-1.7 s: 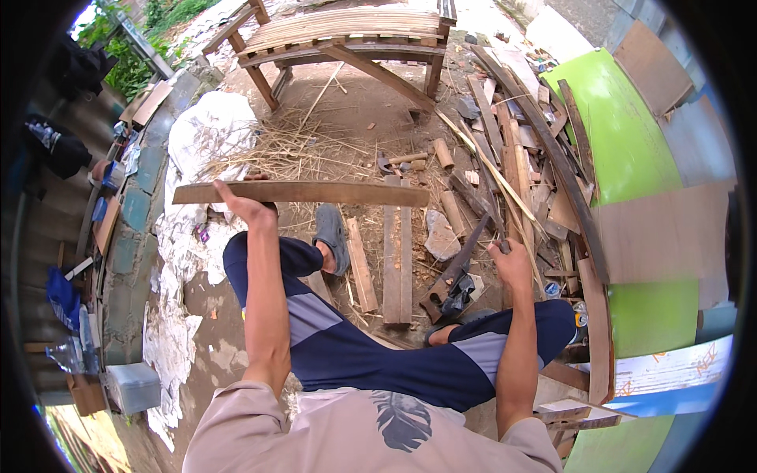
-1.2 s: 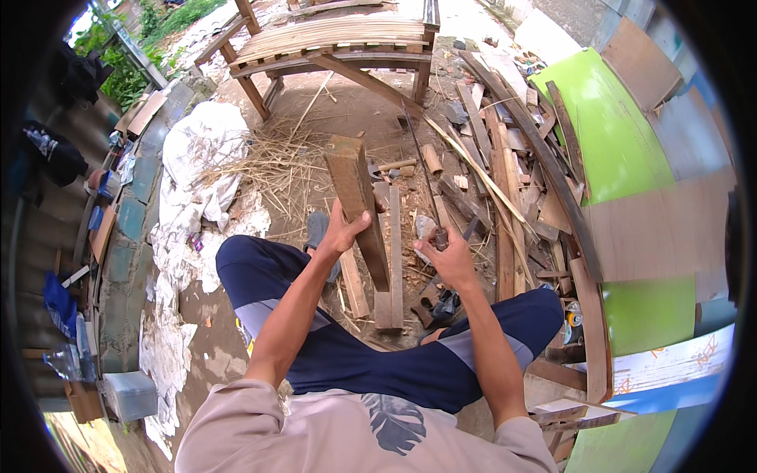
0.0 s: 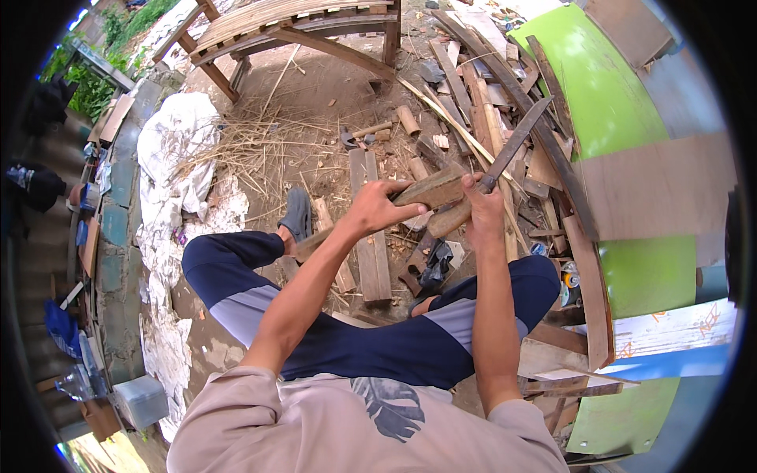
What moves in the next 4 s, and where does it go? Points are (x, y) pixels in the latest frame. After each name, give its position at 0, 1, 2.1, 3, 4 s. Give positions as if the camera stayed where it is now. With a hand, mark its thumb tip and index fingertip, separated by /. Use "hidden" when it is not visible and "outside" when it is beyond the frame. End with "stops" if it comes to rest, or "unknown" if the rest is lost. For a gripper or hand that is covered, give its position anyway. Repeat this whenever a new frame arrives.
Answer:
dark wooden plank: (396, 207) (386, 223) (353, 176) (347, 174) (310, 203)
machete with wooden handle: (499, 166) (504, 190) (553, 221) (460, 183) (441, 161)
left hand: (422, 211)/(409, 187) (341, 219)/(336, 236) (256, 204)/(274, 172) (252, 217)/(271, 191) (236, 241)/(255, 214)
right hand: (463, 177)/(470, 180) (464, 183)/(472, 182) (524, 245)/(534, 242) (451, 203)/(466, 212) (412, 225)/(428, 233)

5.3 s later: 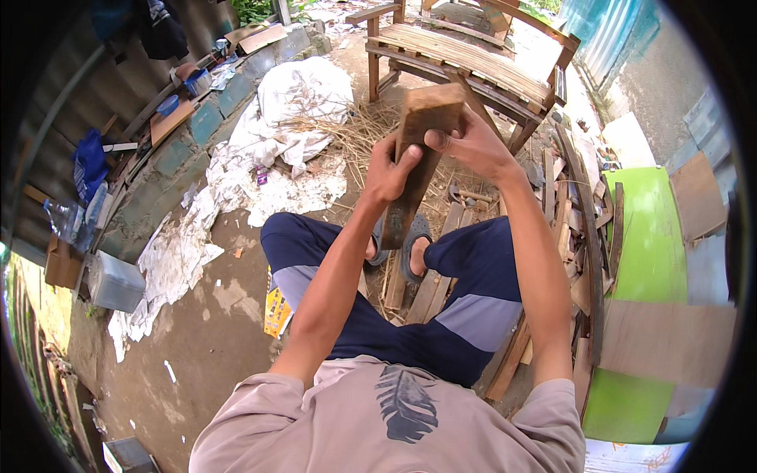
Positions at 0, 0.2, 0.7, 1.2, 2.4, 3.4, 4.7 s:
dark wooden plank: (416, 160) (444, 156) (420, 174) (369, 129) (372, 108) (395, 88) (410, 88)
left hand: (420, 151)/(422, 139) (450, 163)/(439, 145) (407, 161)/(405, 171) (350, 193)/(374, 220) (331, 132)/(342, 136) (366, 90)/(377, 99) (382, 91)/(394, 100)
right hand: (428, 141)/(425, 105) (456, 145)/(452, 119) (426, 136)/(441, 117) (370, 103)/(383, 88) (381, 81)/(387, 88) (411, 70)/(421, 88) (423, 71)/(426, 74)

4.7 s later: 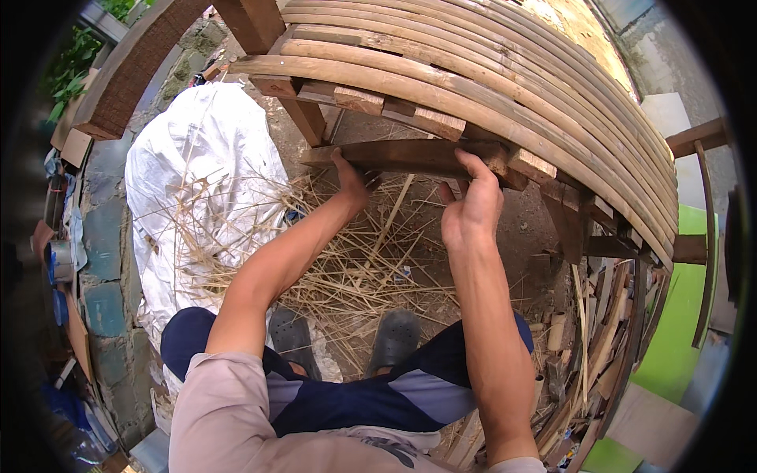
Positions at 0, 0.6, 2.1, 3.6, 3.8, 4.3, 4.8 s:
dark wooden plank: (410, 156) (419, 149) (413, 155) (423, 150) (420, 149) (360, 167) (273, 174)
left hand: (338, 147)/(367, 151) (359, 139)/(389, 143) (308, 147)/(329, 149) (321, 143)/(333, 142) (315, 142)/(328, 142) (237, 134)/(258, 126) (196, 151)/(205, 157)
right hand: (463, 153)/(465, 149) (485, 152)/(496, 152) (489, 157)/(506, 156) (466, 151)/(489, 152) (471, 153)/(491, 149) (476, 191)/(471, 198) (360, 201)/(377, 167)

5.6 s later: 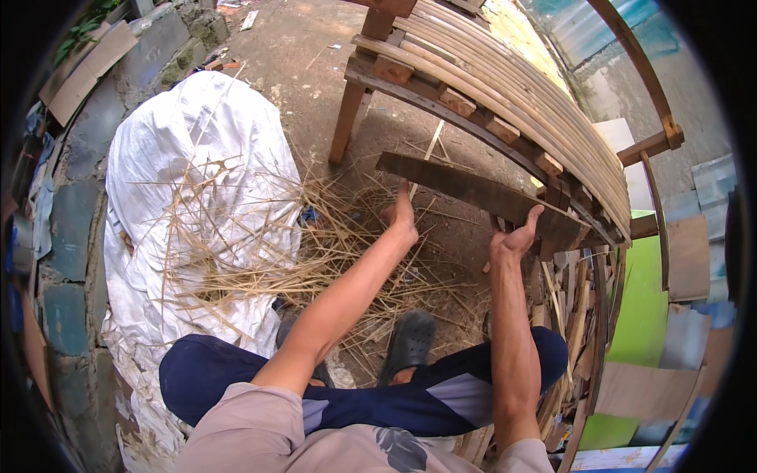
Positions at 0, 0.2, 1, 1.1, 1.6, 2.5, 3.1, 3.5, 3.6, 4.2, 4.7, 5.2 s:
dark wooden plank: (483, 194) (476, 193) (440, 167) (442, 169) (443, 173) (433, 162) (432, 163) (429, 169) (429, 171) (436, 169) stops
left hand: (408, 177)/(392, 197) (384, 161)/(386, 174) (339, 151)/(350, 153) (336, 151)/(348, 153) (332, 151)/(341, 154) (321, 150)/(336, 149) (321, 151)/(335, 154) (318, 153)/(331, 155) (317, 153)/(331, 154) (324, 152)/(338, 151) (317, 161)/(335, 154) (322, 157)/(338, 155)
right hand: (544, 206)/(529, 199) (546, 210)/(527, 197) (531, 179)/(509, 161) (532, 180)/(511, 162) (530, 182)/(509, 169) (517, 157)/(512, 165) (516, 157)/(514, 166) (510, 171)/(508, 173) (509, 177)/(507, 179) (529, 174)/(518, 173) (532, 176)/(520, 167) (532, 181)/(524, 174)

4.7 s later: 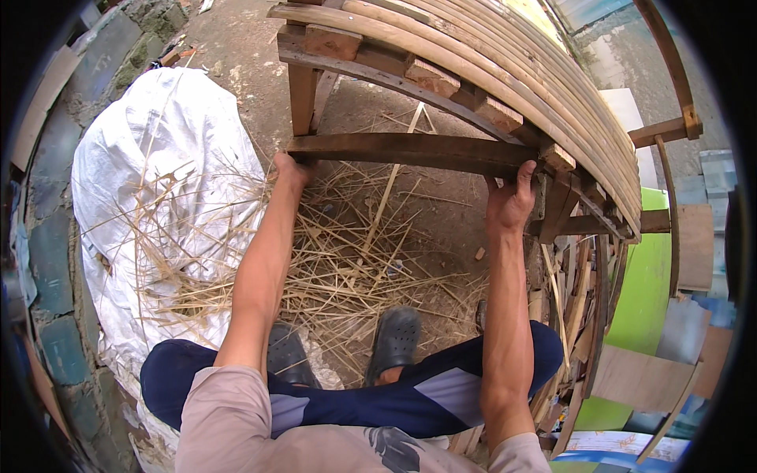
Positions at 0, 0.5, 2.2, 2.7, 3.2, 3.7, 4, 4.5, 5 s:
dark wooden plank: (412, 149) (416, 152) (419, 146) (411, 165) (404, 167) (402, 167) (408, 169) (375, 212) (376, 357)
left hand: (283, 146)/(305, 135) (289, 142)/(308, 136) (316, 145)/(325, 146) (307, 152)/(316, 154) (285, 141)/(300, 139) (269, 148)/(296, 141) (290, 146)/(319, 137) (281, 158)/(299, 162) (202, 282)/(233, 282)
right hand: (535, 167)/(520, 150) (536, 172)/(525, 158) (526, 163)/(503, 158) (507, 176)/(502, 174) (543, 210)/(499, 189) (519, 186)/(515, 180) (531, 193)/(525, 189) (469, 240)/(472, 255) (502, 345)/(468, 354)

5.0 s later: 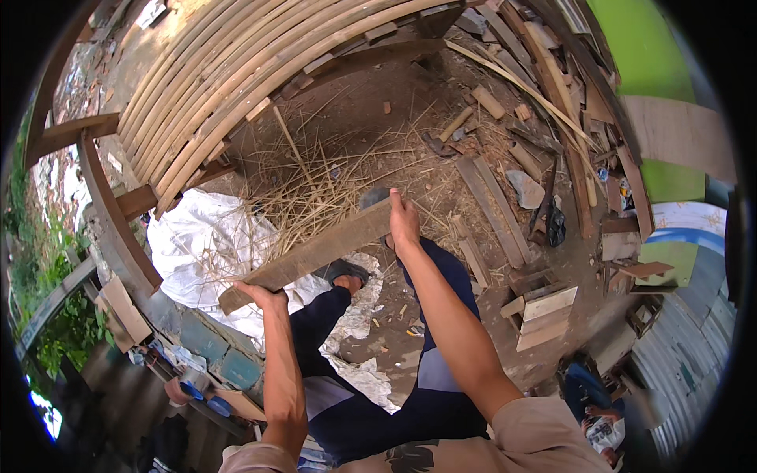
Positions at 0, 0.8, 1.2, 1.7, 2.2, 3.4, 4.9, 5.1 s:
dark wooden plank: (313, 253) (445, 343) (502, 320) (529, 257) (543, 229) (535, 268) (466, 221) (468, 216)
left hand: (233, 283)/(253, 267) (335, 372)/(361, 345) (412, 337)/(426, 318) (496, 263)/(496, 260) (489, 248)/(485, 234) (543, 290)/(508, 283) (457, 220)/(453, 223) (456, 216)/(454, 219)
right hand: (398, 189)/(397, 202) (538, 299)/(544, 282) (575, 282)/(576, 275) (578, 216)/(576, 221) (594, 211)/(587, 194) (577, 227)/(562, 207) (523, 242)/(525, 226) (527, 244)/(531, 233)

